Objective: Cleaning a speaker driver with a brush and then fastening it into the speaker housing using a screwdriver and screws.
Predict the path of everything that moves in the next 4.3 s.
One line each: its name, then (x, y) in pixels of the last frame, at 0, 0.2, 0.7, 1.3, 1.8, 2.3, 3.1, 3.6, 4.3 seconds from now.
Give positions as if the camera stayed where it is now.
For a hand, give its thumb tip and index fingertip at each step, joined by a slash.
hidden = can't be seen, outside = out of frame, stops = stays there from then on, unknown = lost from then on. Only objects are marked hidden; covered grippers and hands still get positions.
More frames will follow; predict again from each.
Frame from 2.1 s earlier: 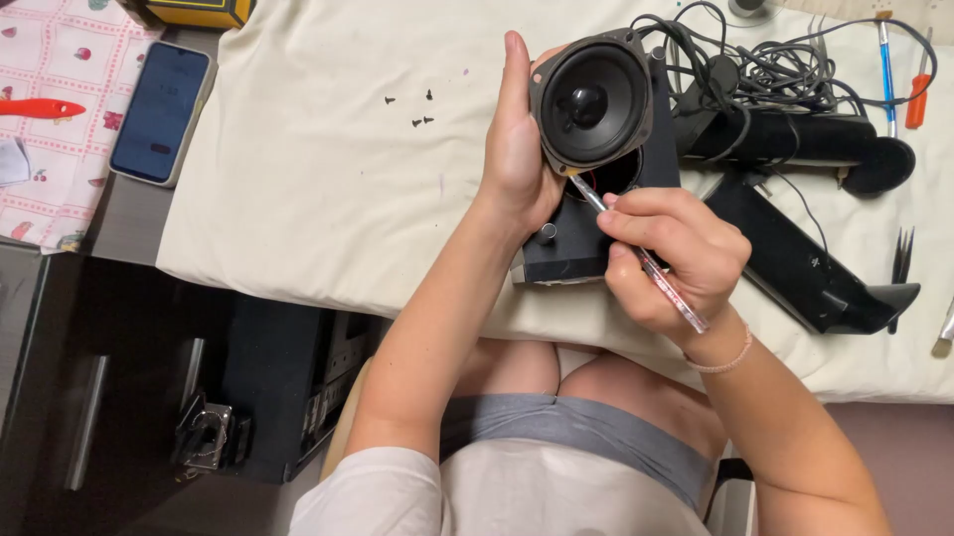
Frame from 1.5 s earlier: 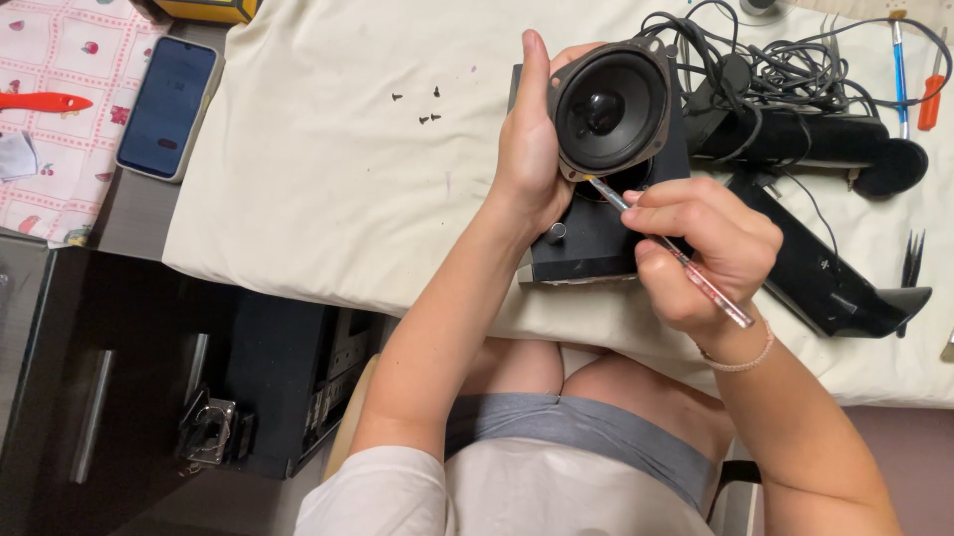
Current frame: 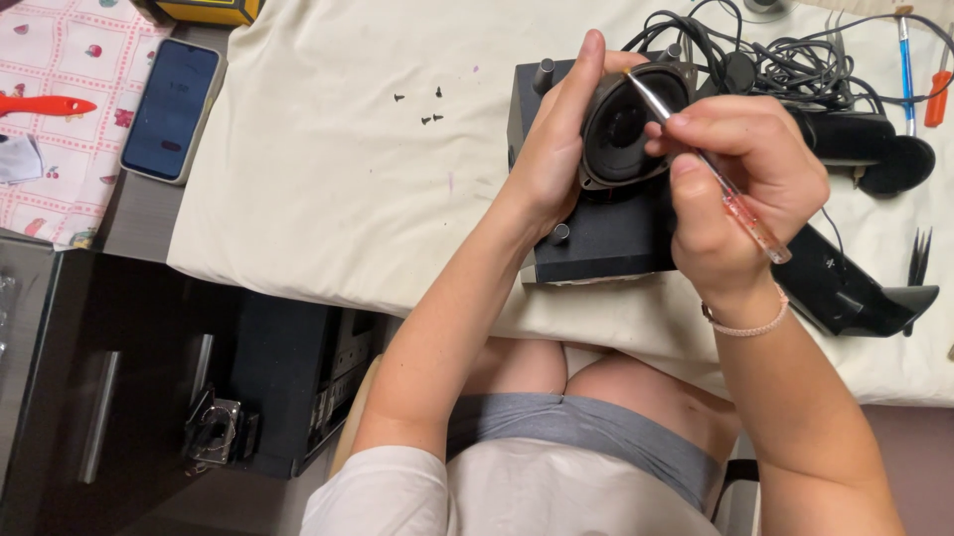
small brush with clear pink handle: (707, 165) (732, 159) (717, 171) (651, 190) (687, 243) (752, 212) (661, 185) (658, 202) (719, 206)
left hand: (595, 35)/(653, 74) (596, 36)/(658, 77) (577, 31)/(643, 70) (586, 35)/(641, 69) (581, 30)/(646, 67) stops
right hand: (684, 146)/(676, 132) (715, 138)/(709, 120) (705, 155)/(710, 140) (639, 181)/(637, 167) (668, 226)/(661, 226) (736, 191)/(722, 191) (648, 176)/(652, 169) (640, 193)/(645, 197) (703, 194)/(711, 205)

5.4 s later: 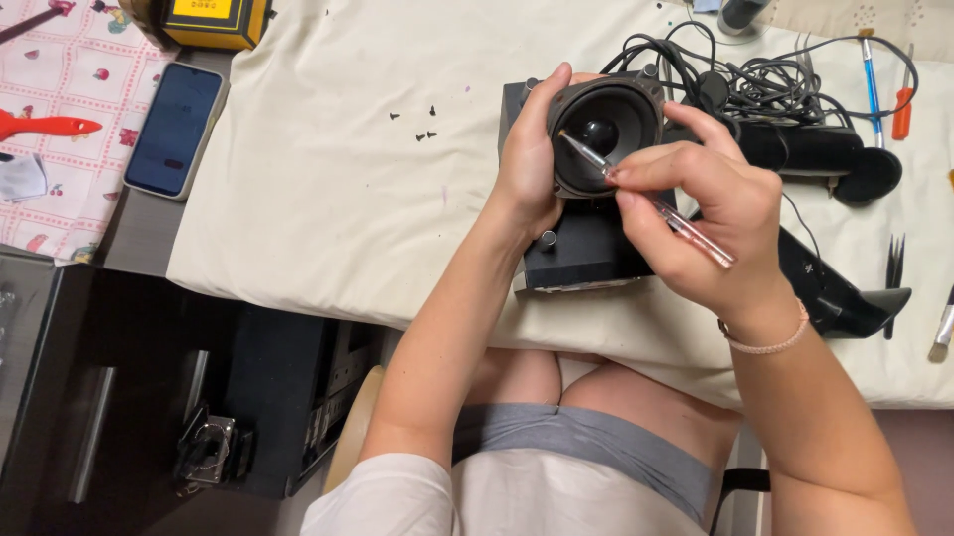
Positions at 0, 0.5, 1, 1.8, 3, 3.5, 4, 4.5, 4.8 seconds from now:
round speaker driver: (605, 137) (600, 133) (608, 130) (599, 114) (599, 122) (601, 118) (600, 125) stops
small brush with clear pink handle: (645, 198) (708, 194) (660, 245) (876, 221) stops
long black-handled brush: (947, 322) (947, 322) (947, 322) outside (760, 213) (717, 238) (728, 251) (768, 234) (747, 245)
left hand: (566, 67)/(614, 91) (555, 52)/(617, 92) (561, 52)/(609, 79) (550, 66)/(612, 62) (527, 46)/(627, 63) (540, 42)/(632, 66) (537, 46)/(632, 67) (547, 53)/(636, 69) (544, 51)/(632, 67)
right hand: (628, 187)/(626, 190) (691, 184)/(697, 182) (630, 230)/(630, 234) (950, 277)/outside (666, 189)/(622, 157) (615, 180)/(589, 153) (629, 187)/(599, 169) (689, 178)/(655, 173) (666, 166)/(644, 138)

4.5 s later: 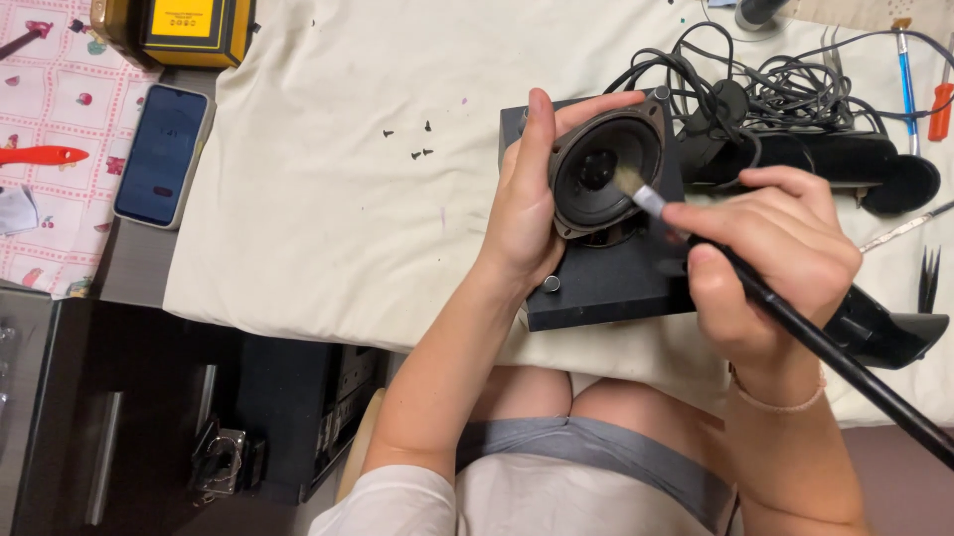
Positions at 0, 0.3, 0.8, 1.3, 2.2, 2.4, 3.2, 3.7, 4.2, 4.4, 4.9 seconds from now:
long black-handled brush: (797, 328) (773, 341) (748, 349) (829, 338) (749, 398) (770, 392) (743, 386) (740, 378) (745, 381) (752, 371) (776, 346)
left hand: (541, 90)/(642, 101) (538, 87)/(638, 98) (530, 84)/(642, 104) (529, 91)/(633, 102) (511, 96)/(595, 105) (507, 99)/(592, 105) (545, 113)/(596, 111) (547, 106)/(607, 115) (539, 101)/(614, 119) (564, 108)/(617, 121) (567, 116)/(615, 127)
right hand: (703, 238)/(665, 221) (677, 224)/(652, 183) (634, 242)/(598, 212) (735, 230)/(704, 195) (657, 302)/(626, 272) (710, 294)/(683, 259) (664, 276)/(650, 258) (624, 259)/(612, 237) (627, 271)/(615, 255) (627, 260)/(615, 243) (700, 227)/(692, 200)

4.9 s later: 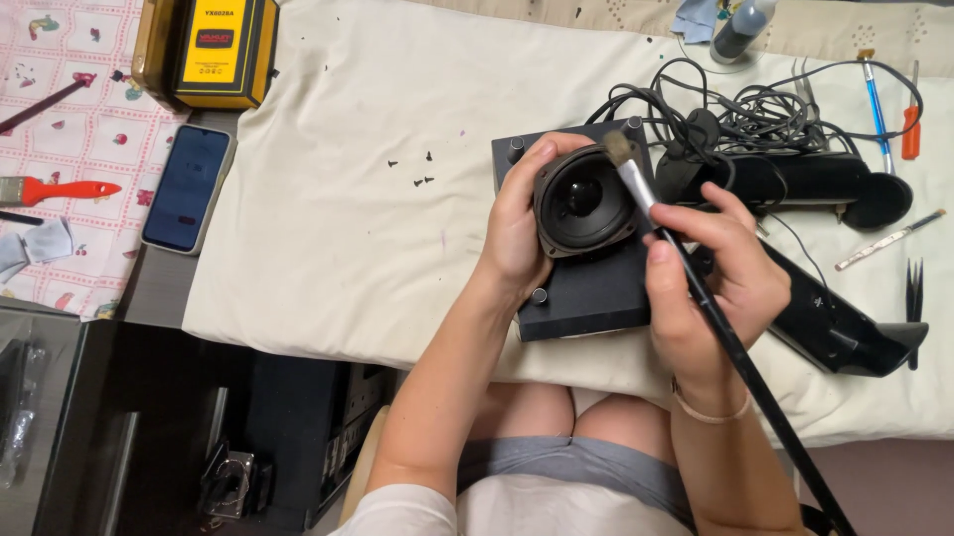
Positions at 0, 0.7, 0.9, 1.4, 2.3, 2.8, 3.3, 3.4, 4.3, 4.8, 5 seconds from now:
round speaker driver: (587, 199) (583, 195) (582, 187) (588, 192) (587, 199) (592, 201) (585, 215) (587, 225) (589, 208) stops
long black-handled brush: (730, 342) (758, 389) (752, 400) (703, 355) (768, 372) (751, 366) (749, 325) (743, 333) (732, 280) (748, 156) (761, 146)
left hand: (548, 146)/(592, 154) (501, 128)/(587, 148) (472, 133)/(583, 143) (496, 131)/(588, 149) (548, 139)/(597, 160) (552, 138)/(600, 160) (550, 162)/(604, 143) (554, 181)/(609, 145) (526, 116)/(642, 136) (517, 115)/(639, 153) (551, 119)/(651, 155)
right hand: (666, 240)/(659, 217) (686, 282)/(676, 262) (661, 301)/(647, 291) (628, 250)/(619, 227) (619, 282)/(603, 282) (618, 295)/(609, 298) (667, 201)/(683, 200) (636, 216)/(675, 223) (634, 182)/(624, 127) (636, 149)/(617, 169) (660, 136)/(641, 157)

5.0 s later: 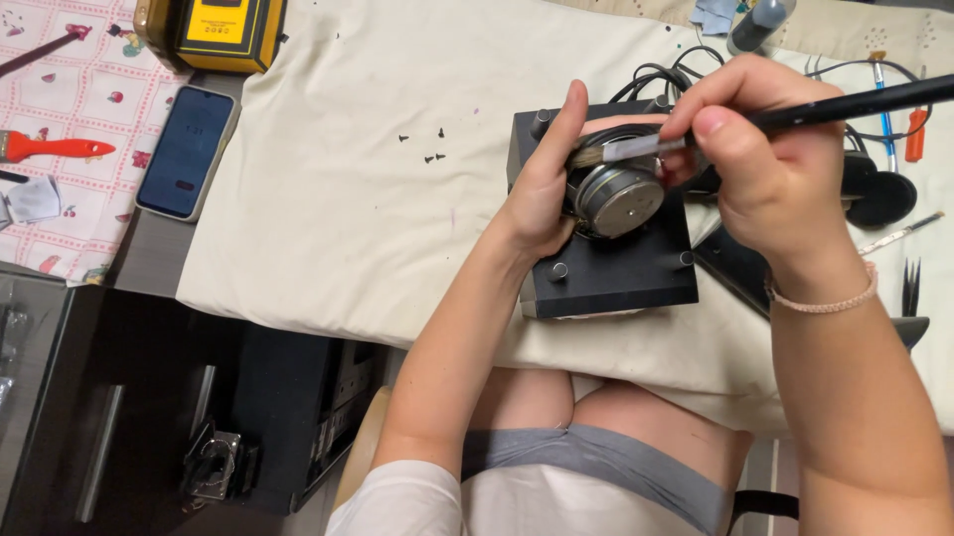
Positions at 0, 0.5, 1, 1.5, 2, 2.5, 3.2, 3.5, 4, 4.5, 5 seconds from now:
round speaker driver: (614, 185) (606, 176) (613, 159) (582, 139) (570, 146) (586, 164) (572, 146) (580, 145) (591, 151) (610, 161) (608, 162)
long black-handled brush: (797, 115) (825, 151) (825, 170) (727, 364) (769, 351) (818, 254) (790, 373) (708, 360) (731, 323) (820, 114) (803, 59)
left hand: (582, 84)/(679, 126) (594, 105)/(675, 119) (588, 100)/(644, 92) (528, 85)/(602, 81) (524, 81)/(609, 76) (562, 91)/(641, 105) (542, 85)/(623, 78) (542, 85)/(622, 82) (549, 86)/(632, 83) (587, 92)/(656, 99) (568, 85)/(651, 97)
right hand: (696, 102)/(671, 126) (748, 109)/(718, 131) (732, 106)/(707, 122) (599, 221)/(578, 213) (684, 226)/(659, 211) (734, 171)/(698, 155) (667, 230)/(650, 228) (615, 254)/(615, 242) (672, 223)/(676, 206) (676, 159)/(645, 169) (741, 48)/(701, 96)

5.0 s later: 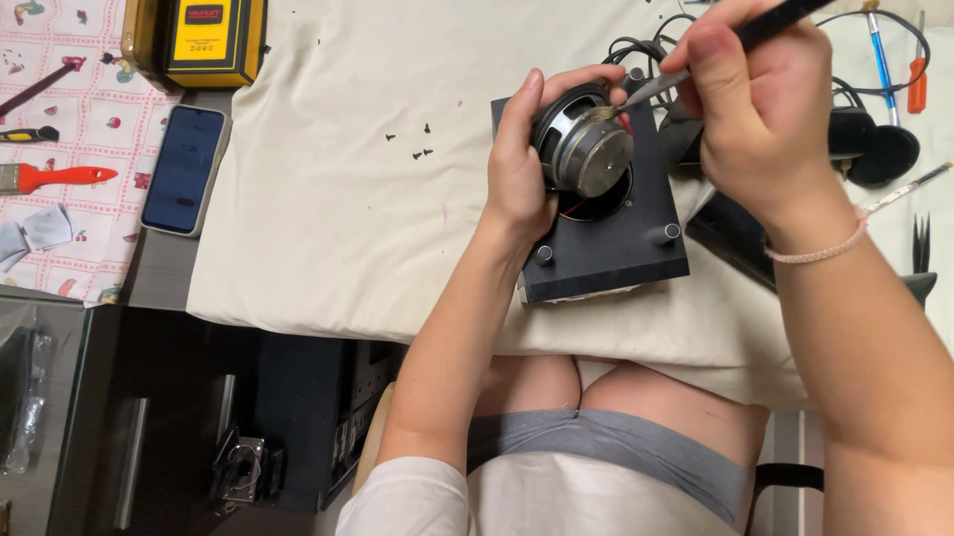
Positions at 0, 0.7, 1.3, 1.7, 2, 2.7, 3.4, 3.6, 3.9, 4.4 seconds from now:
round speaker driver: (584, 144) (569, 130) (585, 136) (585, 138) (588, 141) (584, 137) (578, 139) (563, 135) (531, 163) (496, 173)
long black-handled brush: (768, 24) (785, 218) (782, 192) (795, 180) (794, 183) (791, 226) (856, 162) outside outside outside
left hand: (537, 71)/(622, 76) (488, 63)/(591, 65) (514, 60)/(612, 73) (520, 59)/(613, 74) (529, 62)/(620, 78) (513, 59)/(612, 72) (502, 65)/(608, 71) (473, 68)/(591, 63) (482, 119)/(533, 87) (452, 159)/(466, 120)
right hand: (703, 18)/(672, 71) (642, 190)/(625, 178) (701, 142)/(672, 127) (711, 137)/(680, 126) (701, 145)/(665, 140) (689, 183)/(656, 180) (814, 118)/(786, 107) outside/(943, 138) outside (952, 269)/outside

